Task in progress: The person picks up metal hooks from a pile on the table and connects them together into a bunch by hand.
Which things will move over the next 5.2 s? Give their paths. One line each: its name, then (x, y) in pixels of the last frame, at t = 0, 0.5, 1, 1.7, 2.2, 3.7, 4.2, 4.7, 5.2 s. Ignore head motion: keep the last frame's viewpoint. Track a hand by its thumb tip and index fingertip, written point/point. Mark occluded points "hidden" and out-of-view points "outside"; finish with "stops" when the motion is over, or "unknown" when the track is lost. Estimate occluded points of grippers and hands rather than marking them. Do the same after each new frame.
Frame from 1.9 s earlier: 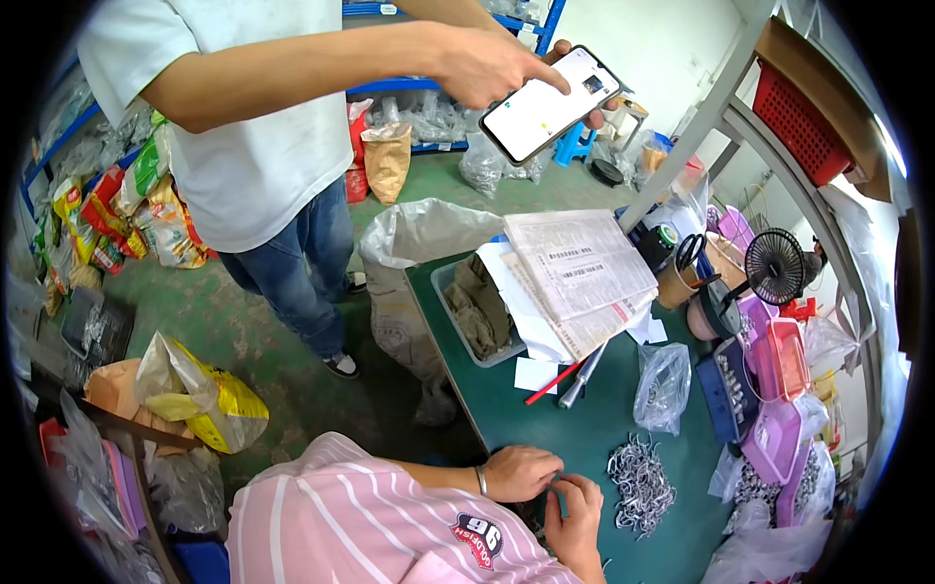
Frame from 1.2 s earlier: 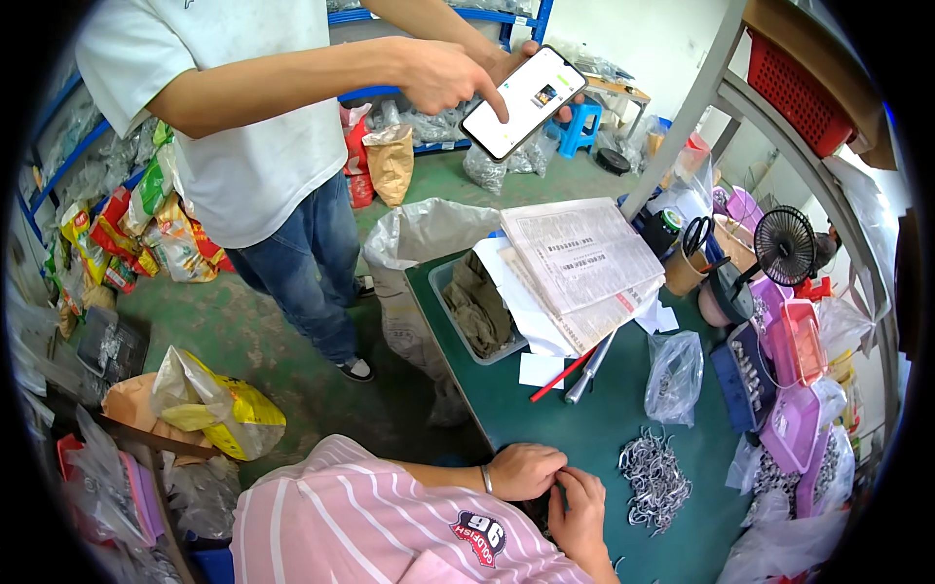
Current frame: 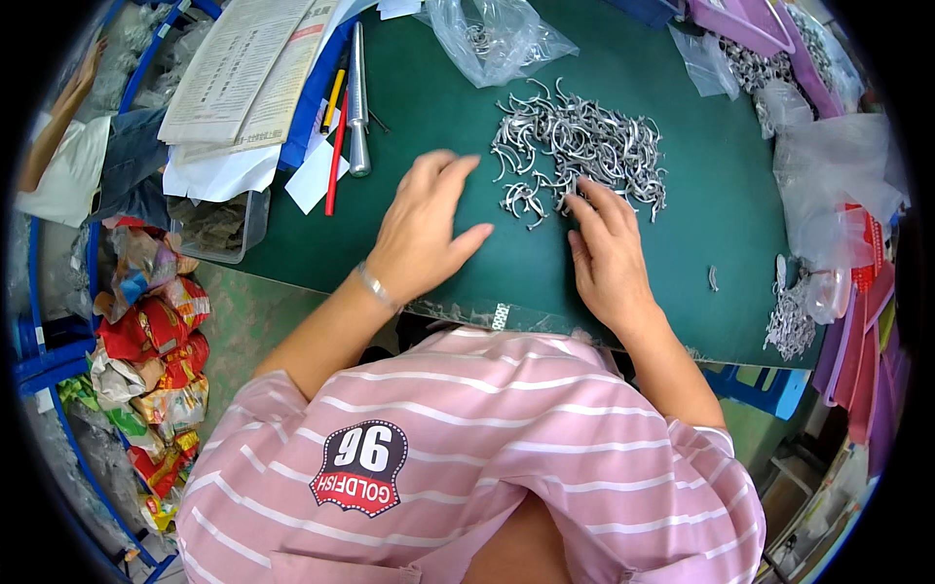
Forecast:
bunch of curved metal hooks: hidden hidden (576, 236) (552, 199) (569, 222) (562, 226) (551, 220) (567, 237) (558, 233)
left hand: (475, 205)/(475, 168) (540, 233)/(548, 206) (560, 233)/(565, 199) (550, 194)/(553, 187) (557, 204)/(562, 199) (563, 237)/(564, 232) (558, 215)/(564, 220) (573, 231)/(580, 241) (570, 241)/(571, 226)
right hand: (583, 236)/(574, 204) (609, 225)/(606, 207) (590, 251)/(595, 242) (627, 204)/(628, 206) (579, 234)/(578, 218) (641, 228)/(641, 217) (624, 224)/(627, 217) (609, 252)/(617, 244) (614, 230)/(620, 218)

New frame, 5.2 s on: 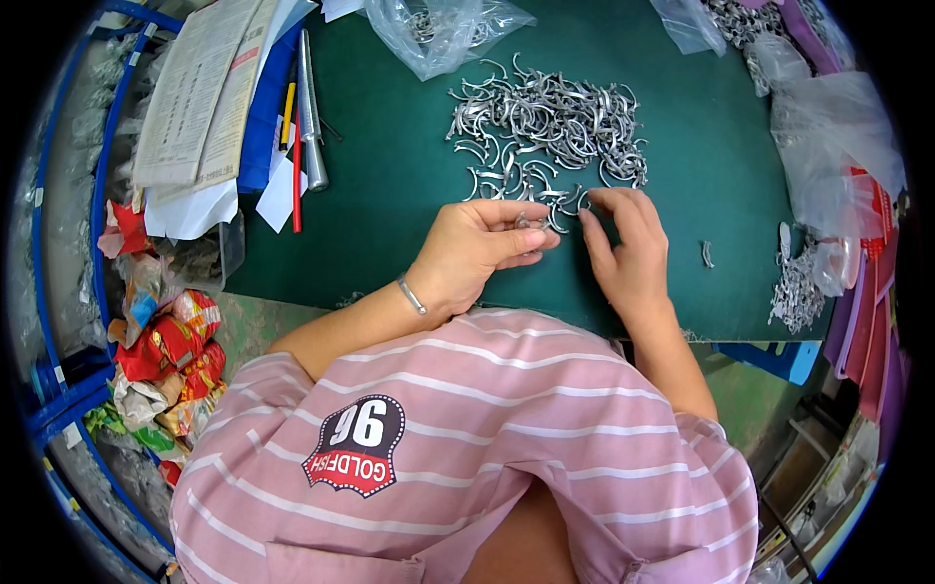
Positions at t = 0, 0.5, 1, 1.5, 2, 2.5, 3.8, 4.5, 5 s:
bunch of curved metal hooks: hidden hidden hidden hidden hidden hidden (569, 204) (521, 188) (515, 186)
left hand: (541, 234)/(544, 214) (529, 214)/(538, 194) (529, 220)/(537, 196) (536, 224)/(537, 198) (549, 219)/(551, 218) (520, 194)/(527, 217) (435, 15)/(424, 4) (524, 186)/(527, 197) (507, 172)/(515, 185)
right hand: (592, 214)/(597, 202) (602, 207)/(602, 203) (568, 237)/(562, 236) (594, 217)/(597, 207) (574, 238)/(573, 235) (592, 209)/(590, 201) (576, 223)/(571, 217) (594, 217)/(595, 210) (573, 230)/(577, 220)

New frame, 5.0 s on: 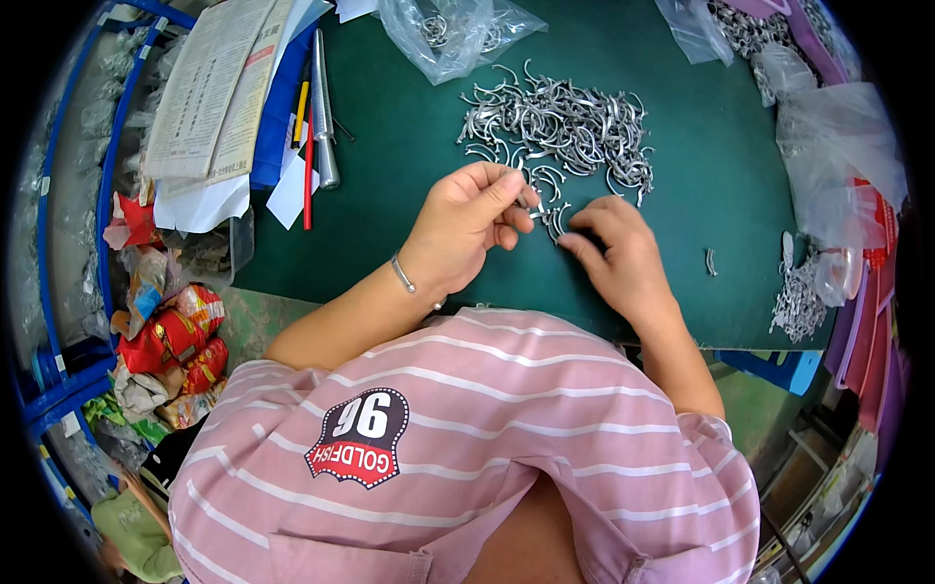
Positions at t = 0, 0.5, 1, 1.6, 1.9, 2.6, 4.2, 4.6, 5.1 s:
bunch of curved metal hooks: (523, 190) (537, 211) (517, 196) (489, 181) (492, 188) (495, 179) (471, 199) (464, 196) (461, 198)
left hand: (516, 176)/(523, 189) (542, 212)/(550, 211) (527, 199)/(529, 202) (499, 180)/(503, 181) (503, 194)/(506, 190) (508, 177)/(510, 175) (475, 204)/(480, 194) (476, 196)/(486, 190) (467, 196)/(478, 192)
right hand: (579, 234)/(583, 225) (581, 239)/(579, 237) (587, 238)/(585, 231) (565, 224)/(562, 213) (552, 232)/(552, 227) (555, 220)/(554, 218) (491, 218)/(496, 214) stops

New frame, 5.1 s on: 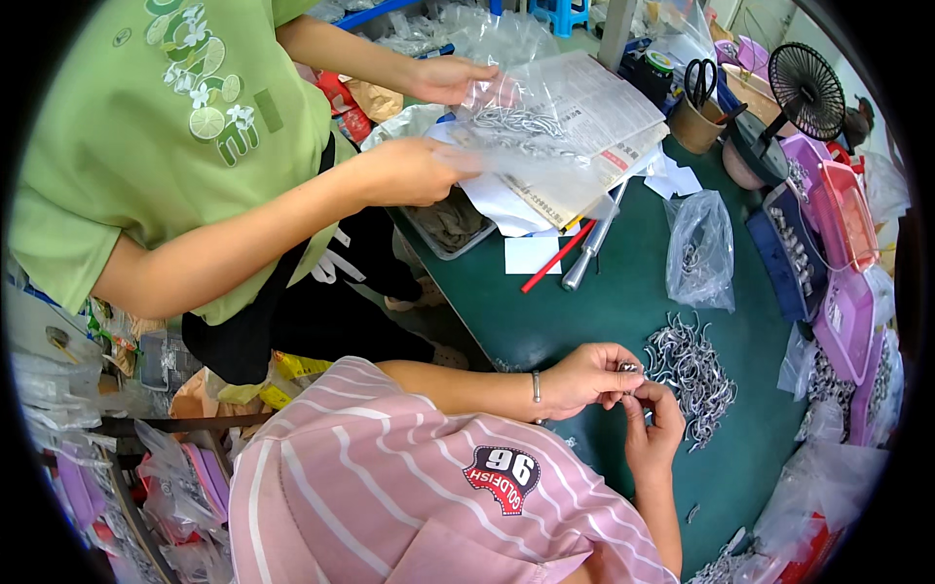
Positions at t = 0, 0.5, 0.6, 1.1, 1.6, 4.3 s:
left hand: (638, 376)/(639, 377) (631, 388)/(634, 383) (630, 389)/(633, 383) (633, 391)/(653, 384) (632, 396)/(653, 384) (580, 346)/(586, 338)
right hand: (628, 397)/(638, 394) (626, 395)/(634, 392) (626, 394)/(631, 389) (625, 392)/(623, 391) (621, 394)/(620, 380) unknown

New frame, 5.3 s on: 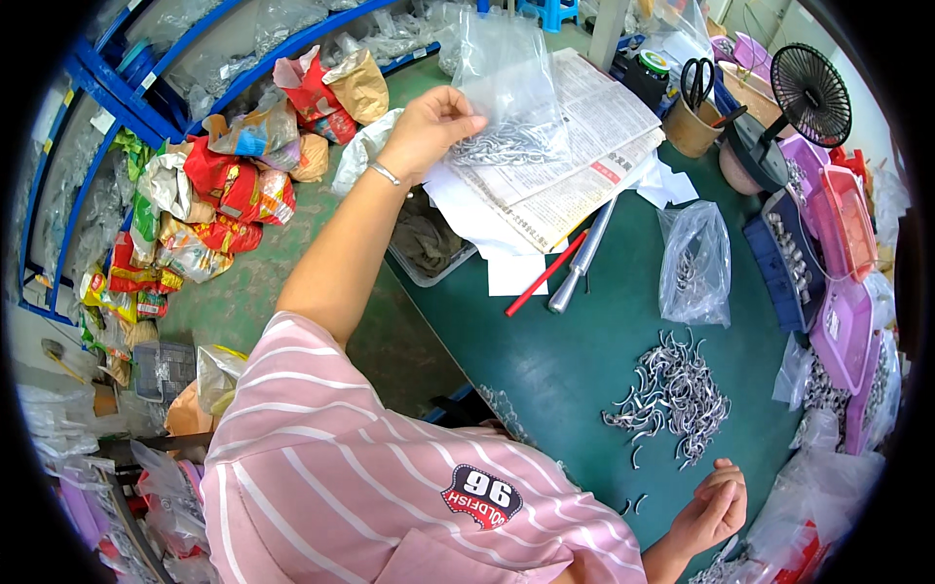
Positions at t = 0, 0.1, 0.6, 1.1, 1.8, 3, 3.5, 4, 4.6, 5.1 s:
clear zip bag of metal hooks: (507, 99) (509, 100) (517, 79) (570, 87) (580, 86) (572, 85) (321, 84) (377, 59) (318, 126) (311, 120)
left hand: (481, 122)/(476, 108) (489, 123)/(488, 112) (478, 88)/(495, 99) (512, 67)/(540, 82) (529, 63)/(554, 78) (470, 44)/(507, 73) (360, 44)/(373, 40) (306, 74)/(333, 64) (338, 74)/(346, 74) (332, 99)/(345, 96)
right hand: (734, 482)/(708, 502) (734, 481)/(707, 502) (729, 479)/(703, 499) (721, 487)/(694, 503) (719, 483)/(692, 501) (717, 464)/(695, 472) (715, 467)/(693, 477) (712, 476)/(691, 481) stops

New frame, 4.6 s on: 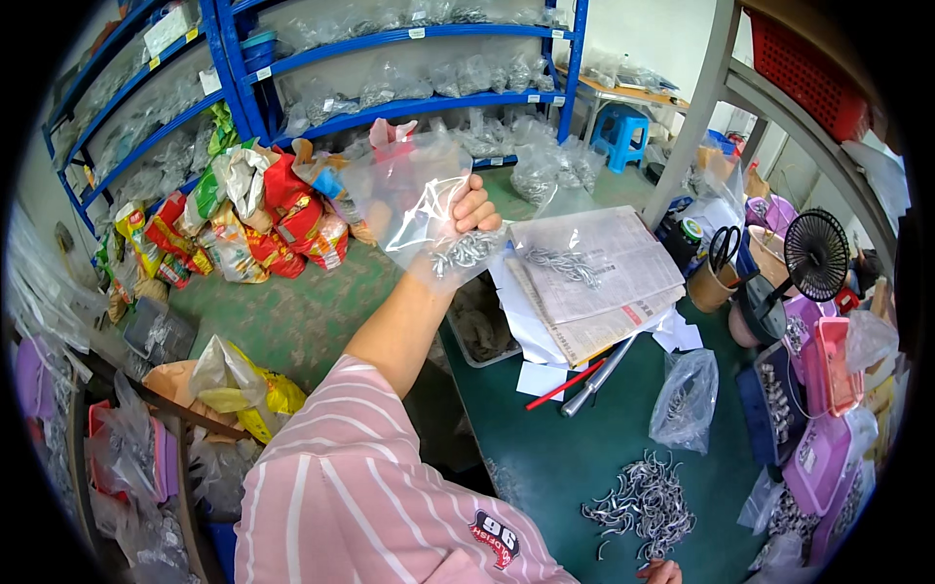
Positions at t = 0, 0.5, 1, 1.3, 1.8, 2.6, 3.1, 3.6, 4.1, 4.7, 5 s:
clear zip bag of metal hooks: (428, 209) (412, 196) (395, 166) (402, 146) (409, 142) (413, 141) hidden hidden hidden hidden hidden
left hand: (464, 178)/(472, 183) (439, 189)/(450, 191) (383, 162)/(383, 159) (403, 136)/(395, 145) (392, 136)/(398, 135) (401, 125)/(408, 119) (405, 143)/(416, 144) (457, 134)/(456, 129) (488, 146)/(482, 135) stops

